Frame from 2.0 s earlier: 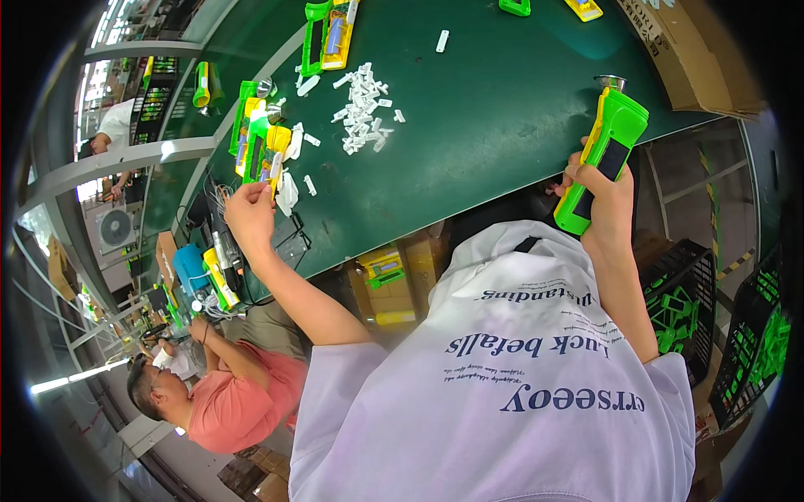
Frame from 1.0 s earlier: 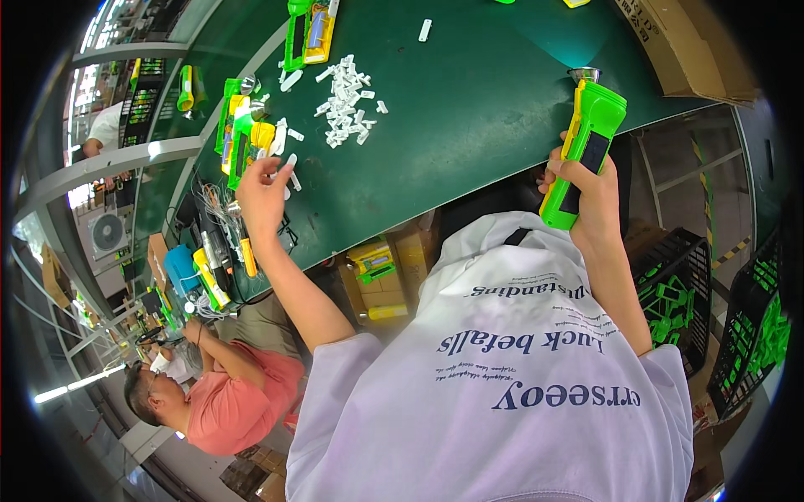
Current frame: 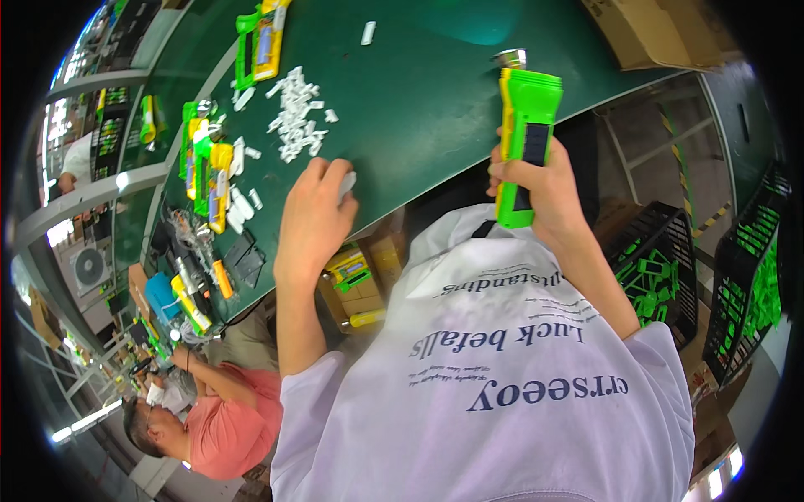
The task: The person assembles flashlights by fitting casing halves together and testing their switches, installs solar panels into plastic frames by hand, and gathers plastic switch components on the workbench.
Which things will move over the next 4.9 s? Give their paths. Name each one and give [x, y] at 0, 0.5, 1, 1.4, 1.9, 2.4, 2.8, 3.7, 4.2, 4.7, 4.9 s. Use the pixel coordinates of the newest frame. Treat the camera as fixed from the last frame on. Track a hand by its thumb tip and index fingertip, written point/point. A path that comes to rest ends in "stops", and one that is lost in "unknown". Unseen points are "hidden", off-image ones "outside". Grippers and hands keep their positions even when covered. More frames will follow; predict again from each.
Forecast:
green and yellow flashlight: [526, 146] [510, 154] [518, 157] [499, 156] [498, 149] [496, 159] [495, 157] [531, 170] [548, 165] [560, 168] [561, 169]
white oval plastic cover: [345, 186] [475, 146] [500, 144] hidden hidden hidden hidden [548, 169] [569, 163] [583, 173] [578, 178]
small white switch piece: hidden hidden hidden hidden hidden hidden hidden hidden [459, 109] [549, 159] [549, 156]
left hand: [343, 195]/[344, 170] [475, 161]/[459, 127] [494, 164]/[492, 138] [508, 146]/[489, 131] [498, 132]/[489, 119] [521, 149]/[497, 122] [523, 140]/[499, 119] [317, 92]/[315, 87] [450, 100]/[442, 101] [543, 149]/[539, 155] [540, 146]/[537, 154]
right hand: [496, 168]/[498, 132] [489, 186]/[492, 152] [494, 192]/[492, 152] [476, 206]/[485, 175] [476, 197]/[507, 167] [481, 199]/[508, 170] [479, 200]/[502, 169] [519, 220]/[503, 190] [549, 216]/[519, 190] [561, 231]/[522, 191] [543, 229]/[509, 179]

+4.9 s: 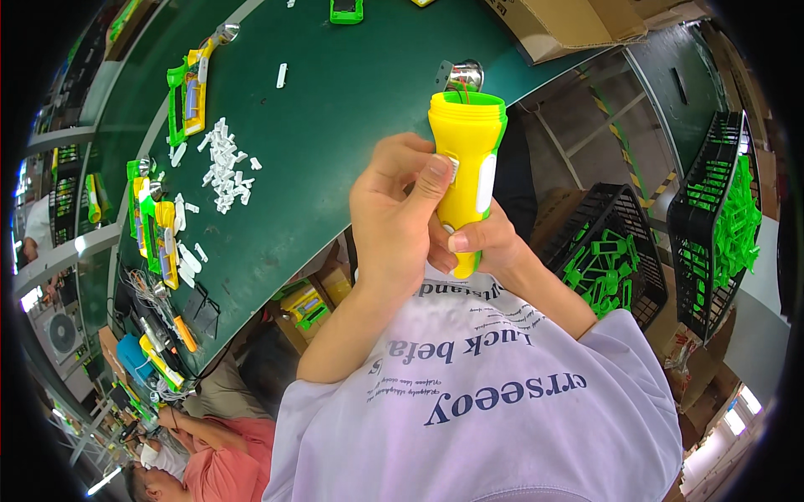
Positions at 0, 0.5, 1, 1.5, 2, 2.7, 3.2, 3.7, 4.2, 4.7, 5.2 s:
green and yellow flashlight: [467, 178] [466, 183] [445, 186] [440, 186] [437, 187] [415, 181] [147, 28] [148, 45] hidden hidden hidden
white oval plastic cover: [486, 183] [480, 202] [460, 193] [456, 181] [455, 183] [410, 158] [162, 39] hidden hidden hidden hidden
green plastic frame: hidden hidden hidden hidden hidden hidden hidden hidden hidden [723, 228] [727, 179]
left hand: [440, 161]/[441, 169] [435, 163]/[470, 166] [419, 151]/[459, 151] [405, 147]/[449, 158] [398, 154]/[442, 156] [393, 248]/[350, 130] [168, 46]/[167, 58] [152, 53]/[137, 81] unknown
right hand: [457, 242]/[420, 199] [431, 250]/[423, 218] [421, 247]/[418, 215] [420, 240]/[414, 220] [421, 241]/[421, 225] [453, 191]/[446, 158] [446, 112]/[447, 77] [437, 132]/[436, 109] [566, 121]/[575, 122] [725, 214]/[727, 223] [733, 230]/[733, 222]

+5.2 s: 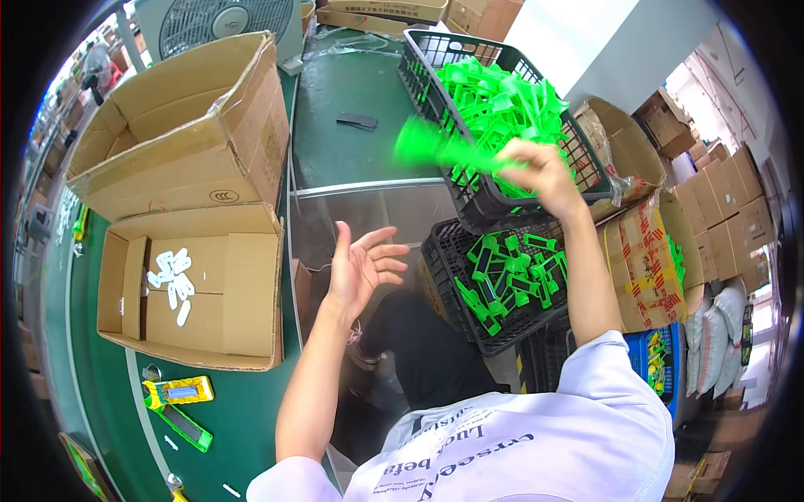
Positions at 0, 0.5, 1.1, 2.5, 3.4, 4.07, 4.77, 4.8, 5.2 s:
green plastic frame: [455, 152] [372, 212] [378, 217] [358, 220] [362, 204] [375, 221] [403, 232] [403, 231] [426, 263]
black solar panel: [357, 120] [357, 120] [359, 118] [340, 188] [363, 203] [384, 211] [412, 220] [411, 220] [433, 258]
left hand: [357, 221]/[394, 233] [376, 242]/[377, 236] [383, 245]/[382, 244] [351, 228]/[363, 230] [354, 228]/[365, 231] [371, 238]/[379, 238] [387, 250]/[393, 256] [388, 250]/[393, 257] [399, 273]/[404, 280]
right hand: [509, 171]/[502, 164] [367, 154]/[370, 149] [359, 126]/[370, 112] [335, 179]/[328, 165] [364, 198]/[364, 177] [379, 206]/[380, 187] [414, 206]/[425, 191] [415, 206]/[426, 191] [451, 245]/[462, 233]

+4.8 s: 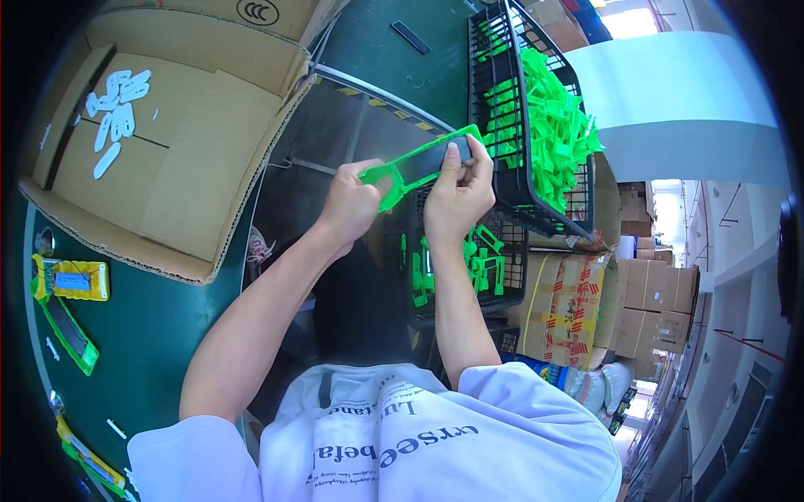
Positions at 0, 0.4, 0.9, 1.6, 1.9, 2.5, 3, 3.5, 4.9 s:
green plastic frame: [421, 166] [419, 211] [427, 237] [425, 233] [432, 233] hidden hidden hidden hidden
black solar panel: [433, 159] [428, 209] [435, 238] [433, 234] [441, 234] hidden hidden hidden hidden
green plastic frame: hidden hidden hidden hidden hidden hidden [543, 168] [471, 124] [377, 138]
left hand: [391, 177]/[396, 187] [387, 207]/[390, 218] [420, 233]/[405, 237] [416, 231]/[401, 232] [420, 228]/[403, 230] [410, 208]/[390, 201] [393, 206]/[389, 210] [408, 166]/[408, 160] [377, 162]/[379, 177]
right hand: [451, 148]/[466, 140] [454, 205]/[468, 198] [450, 240]/[463, 242] [447, 239]/[463, 234] [451, 257]/[478, 217] [463, 286]/[480, 279] [531, 173]/[539, 166] [518, 110]/[510, 115] [391, 52]/[397, 61]

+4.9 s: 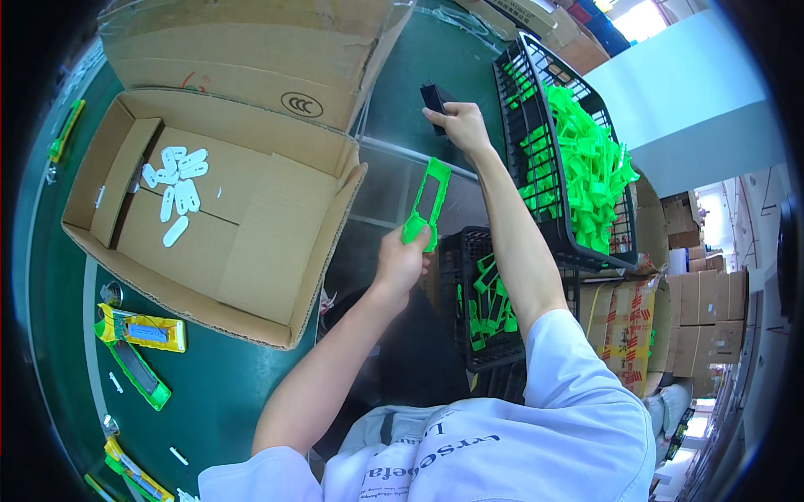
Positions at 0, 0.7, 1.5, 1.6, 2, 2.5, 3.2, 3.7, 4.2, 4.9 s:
green plastic frame: [427, 205] [431, 209] [447, 223] [450, 221] [456, 226] [465, 229] [472, 253] [486, 294] [478, 293] [526, 330]
black solar panel: [433, 108] [484, 187] [475, 225] [478, 222] [474, 221] [474, 229] [482, 251] [495, 297] [487, 298] [531, 333]
left hand: [430, 227]/[433, 241] [429, 231]/[431, 243] [436, 233]/[438, 239] [439, 234]/[440, 240] [440, 235]/[443, 239] [442, 235]/[444, 240] [455, 259]/[455, 267] [474, 292]/[469, 290] [470, 297]/[457, 295] [468, 278]/[448, 258]
right hand: [428, 115]/[436, 122] [474, 181]/[454, 177] [465, 223]/[476, 204] [472, 217]/[491, 201] [479, 218]/[499, 199] [477, 227]/[500, 209] [495, 240]/[515, 224] [516, 294]/[525, 298] [502, 298]/[515, 301] [549, 331]/[559, 338]

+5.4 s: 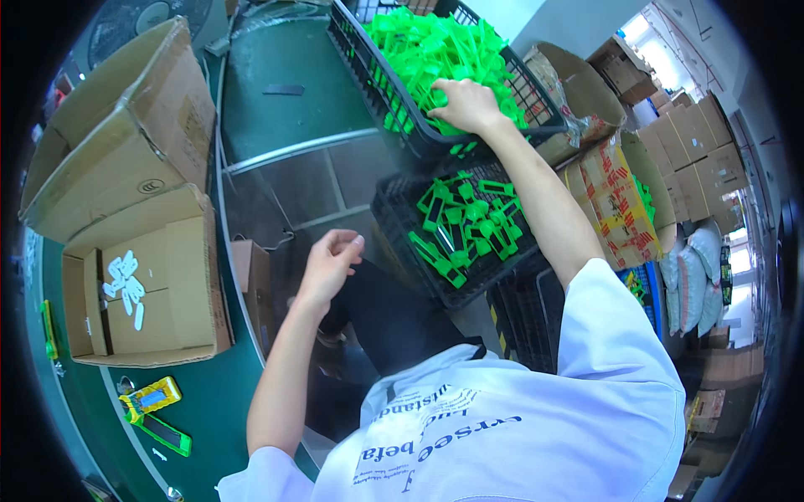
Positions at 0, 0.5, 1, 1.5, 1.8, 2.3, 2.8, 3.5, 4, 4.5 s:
green plastic frame: [442, 98] [465, 81] [305, 163] [298, 180] [296, 186] [319, 193] [313, 203] [311, 201] [321, 193] [320, 189]
black solar panel: [283, 89] [283, 89] [283, 89] [288, 89] [279, 96] [296, 172] [295, 180] [306, 178] [320, 181] [325, 189]
left hand: [361, 239]/[359, 237] [355, 226]/[349, 218] [298, 206]/[299, 202] [304, 208]/[311, 211] [297, 212]/[303, 210] [296, 213]/[299, 188] [285, 193]/[304, 196] [294, 196]/[303, 190] [310, 206]/[308, 195] [304, 206]/[311, 195]
right hand: [434, 110]/[445, 97] [452, 70]/[460, 74] [310, 157]/[323, 164] [289, 102]/[311, 83] [284, 102]/[293, 96] [300, 157]/[304, 141] [305, 160]/[307, 145] [316, 159]/[323, 139] [330, 168]/[339, 154] [329, 182]/[335, 170]

